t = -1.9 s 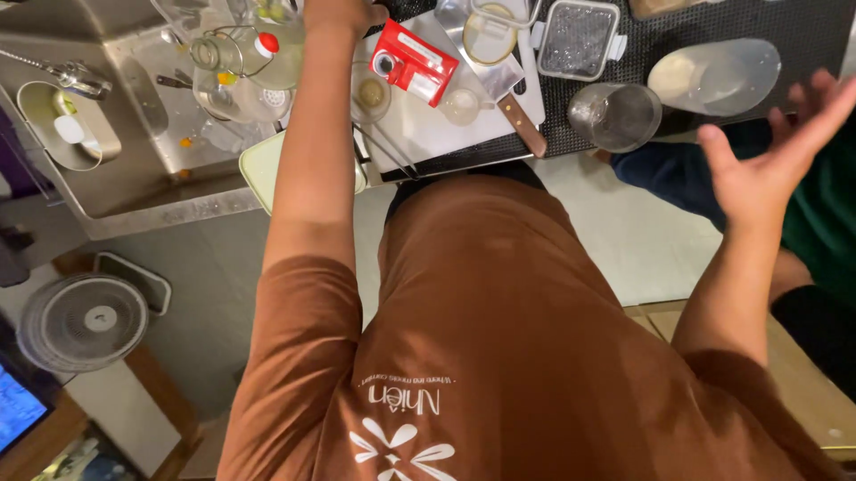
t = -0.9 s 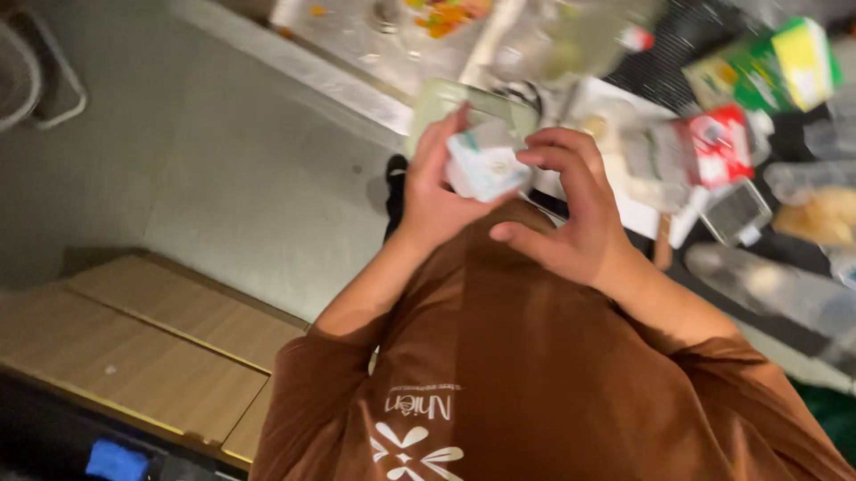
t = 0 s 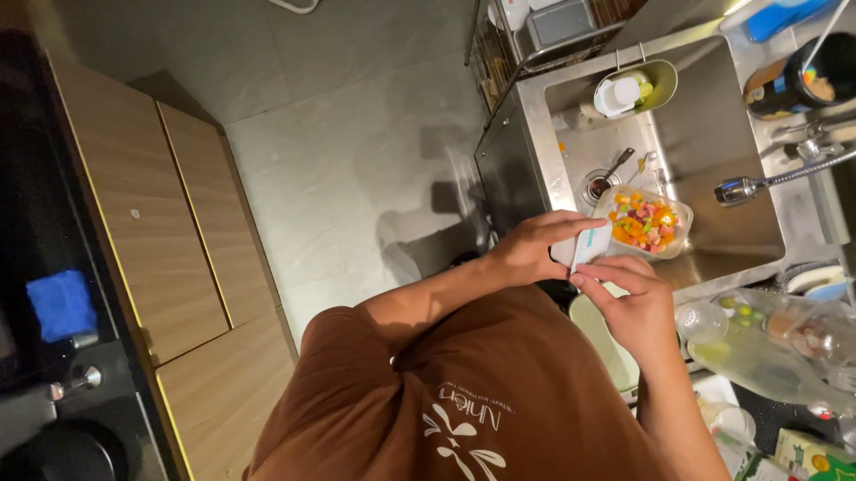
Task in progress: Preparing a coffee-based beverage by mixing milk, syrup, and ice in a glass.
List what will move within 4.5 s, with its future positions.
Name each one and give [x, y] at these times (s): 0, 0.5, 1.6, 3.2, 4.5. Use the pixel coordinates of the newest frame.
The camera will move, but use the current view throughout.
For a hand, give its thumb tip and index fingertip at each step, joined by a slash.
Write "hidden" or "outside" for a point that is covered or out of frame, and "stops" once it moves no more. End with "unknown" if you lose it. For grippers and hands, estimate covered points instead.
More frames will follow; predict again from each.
white yogurt cup: [578, 244] [579, 237] [523, 188] outside [644, 249]
left hand: [577, 279]/[602, 221] [583, 264]/[605, 211] [529, 217]/[530, 165] unknown
right hand: [577, 282]/[584, 267] [588, 263]/[590, 258] unknown

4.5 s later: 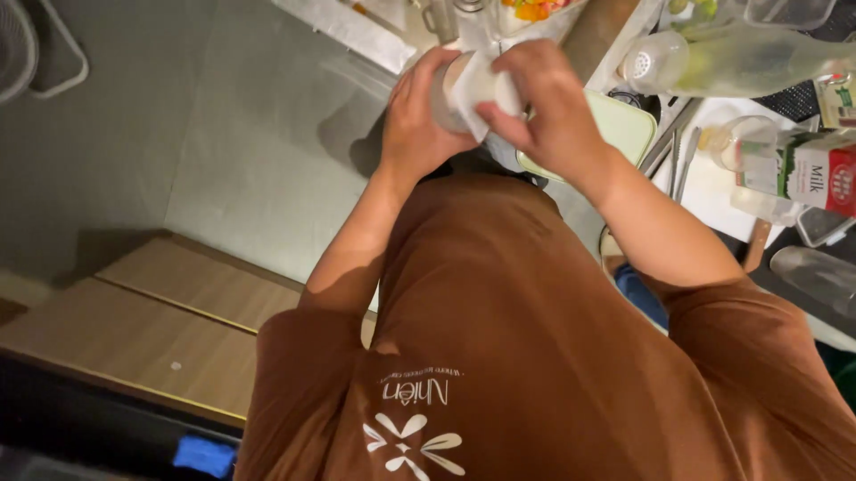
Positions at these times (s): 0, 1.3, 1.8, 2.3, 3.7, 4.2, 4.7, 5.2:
tall frosted plastic mixing cup: [452, 96] [472, 111] outside outside outside stops
small clear measuring cup: [762, 203] [762, 203] [762, 203] [762, 203] outside [730, 108] [779, 141] [814, 141]
red and white milk carton: [802, 170] [802, 170] [802, 170] [802, 170] outside outside outside outside
left hand: [482, 123]/[453, 52] [493, 147]/[446, 77] [830, 356]/outside [855, 266]/outside outside [796, 115]/[793, 82] [804, 185]/[840, 122] [841, 178]/outside
right hand: [479, 109]/[494, 63] [549, 105]/[555, 84] [760, 293]/[849, 287] outside outside [835, 148]/outside outside outside

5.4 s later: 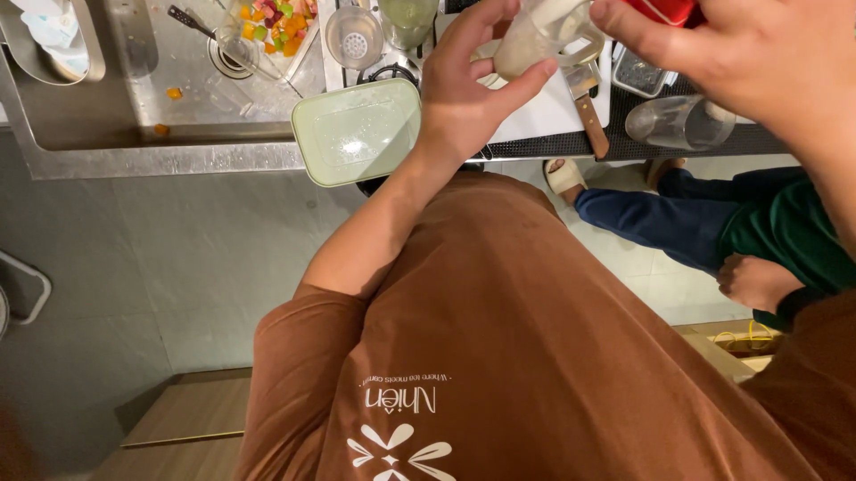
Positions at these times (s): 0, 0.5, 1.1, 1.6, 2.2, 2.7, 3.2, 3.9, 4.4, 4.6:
small clear measuring cup: [538, 37] [540, 31] [539, 32] [544, 33] [475, 88] [471, 108] [498, 99] [531, 98] [531, 105] [529, 106]
red and white milk carton: [658, 11] [684, 5] [669, 7] [670, 4] outside outside stops
green and yellow carton: outside outside outside outside outside outside outside [725, 73] [717, 79] [719, 86]
left hand: [546, 68]/[516, 3] [545, 61]/[521, 2] [546, 65]/[521, 4] [549, 70]/outside [517, 112]/[483, 55] [519, 120]/[484, 71] [532, 118]/[508, 65] [548, 125]/[536, 71] [544, 131]/[535, 75] [543, 132]/[535, 75]
right hand: [664, 28]/[625, 19] [655, 49]/[648, 23] [664, 41]/[634, 22] [664, 37]/[637, 19] outside outside outside [700, 132]/[734, 29] [707, 135]/[745, 41] [698, 142]/[731, 64]

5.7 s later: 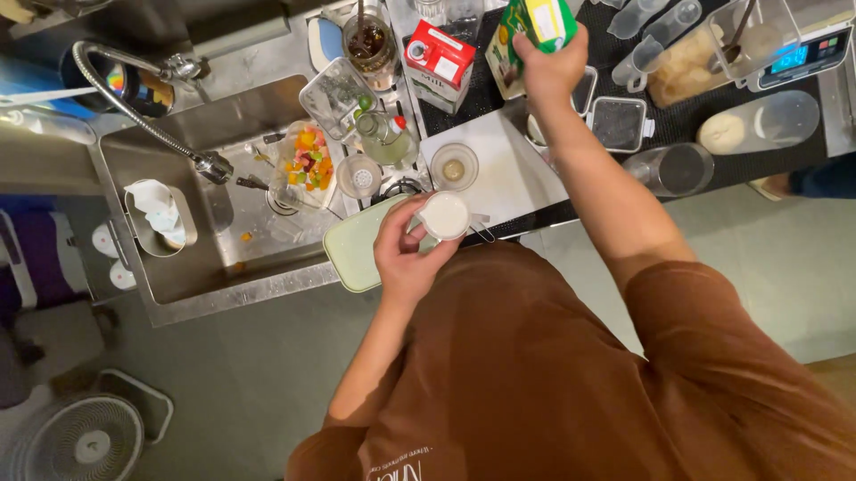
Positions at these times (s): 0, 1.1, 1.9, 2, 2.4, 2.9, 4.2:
small clear measuring cup: [445, 216] [771, 268] outside outside outside [844, 172] [842, 165]
green and yellow carton: [531, 40] [601, 69] stops
clear plastic cup with logo: [670, 170] [670, 170] [670, 170] [670, 170] [670, 170] [691, 229] [526, 144]
left hand: [455, 235]/[426, 201] [661, 283]/[676, 238] [650, 227]/[650, 168] [681, 259]/[672, 185] [706, 259]/[689, 178] [704, 249]/[708, 182] [552, 154]/[535, 185]
right hand: [518, 33]/[553, 18] [674, 287]/[713, 247] outside outside [826, 207]/[853, 174] [809, 191]/[828, 166] [693, 181]/[686, 186]

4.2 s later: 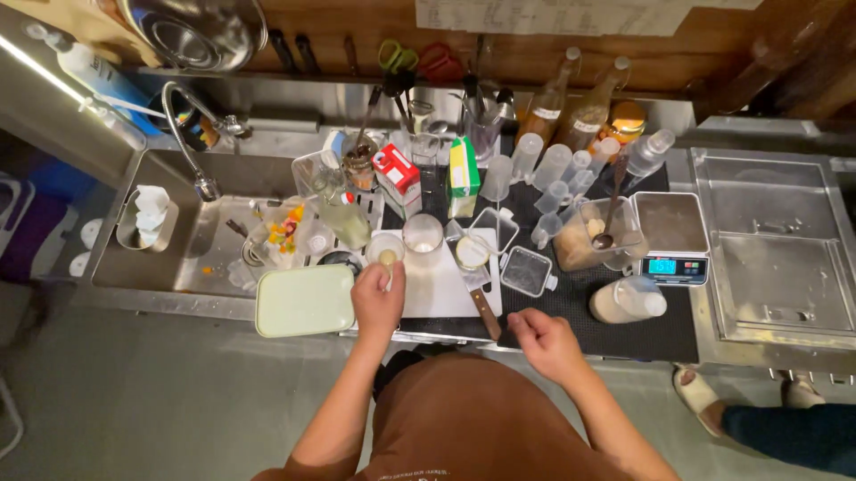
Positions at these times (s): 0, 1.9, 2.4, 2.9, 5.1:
right hand: [512, 319]/[514, 326] [441, 355]/[430, 362] [453, 352]/[475, 347] [461, 370]/[473, 367] unknown

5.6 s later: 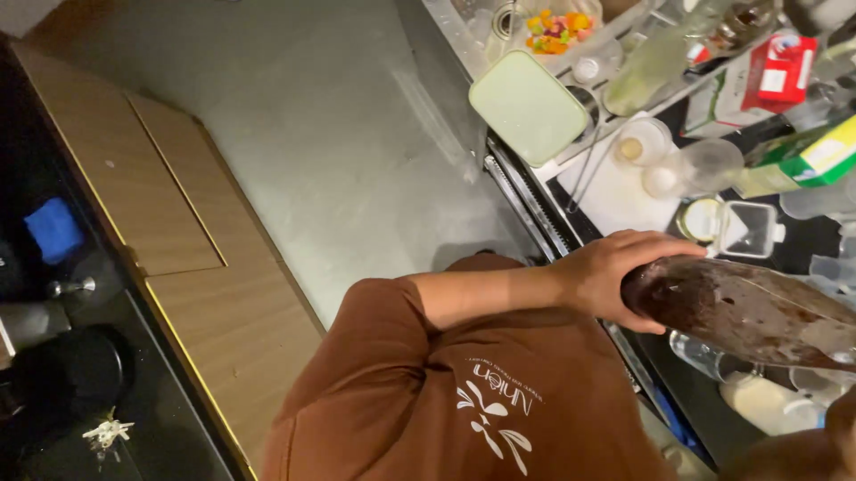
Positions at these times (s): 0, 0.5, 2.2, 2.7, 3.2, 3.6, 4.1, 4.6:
tall clear drinking glass: [704, 354] [704, 354] outside outside outside outside outside outside
swing-top bottle of dark syrup: [742, 307] [714, 244] outside [835, 479] [832, 440] [832, 442] [809, 461] [838, 446]
left hand: [657, 330]/[703, 252] [622, 281]/[645, 198] [678, 314]/[779, 267] [686, 279]/[755, 230] [706, 258]/[712, 264] [680, 282]/[733, 260] [704, 270]/[711, 313] [705, 252]/[723, 235]

